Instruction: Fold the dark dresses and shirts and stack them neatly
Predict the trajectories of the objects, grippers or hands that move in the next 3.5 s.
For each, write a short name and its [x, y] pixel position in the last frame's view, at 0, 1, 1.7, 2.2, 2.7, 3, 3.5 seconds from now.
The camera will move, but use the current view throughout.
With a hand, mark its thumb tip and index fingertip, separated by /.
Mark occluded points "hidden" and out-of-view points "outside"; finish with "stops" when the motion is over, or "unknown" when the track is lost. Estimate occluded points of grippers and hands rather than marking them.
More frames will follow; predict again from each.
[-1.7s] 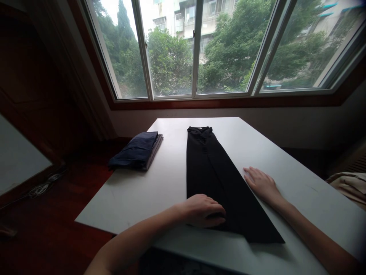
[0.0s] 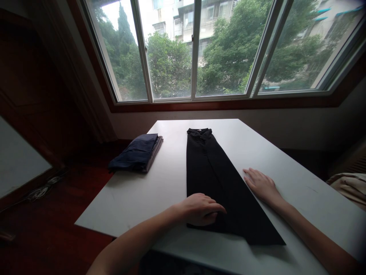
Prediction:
black polo dress: [216, 183] [216, 183] [216, 183] [216, 183] [213, 185] [210, 185] [209, 186]
left hand: [216, 216]/[225, 214] [215, 216]/[222, 215] [217, 216]/[222, 215] [196, 186]/[197, 187] [162, 190]/[161, 195] [155, 201]/[155, 208] [151, 207]/[151, 215]

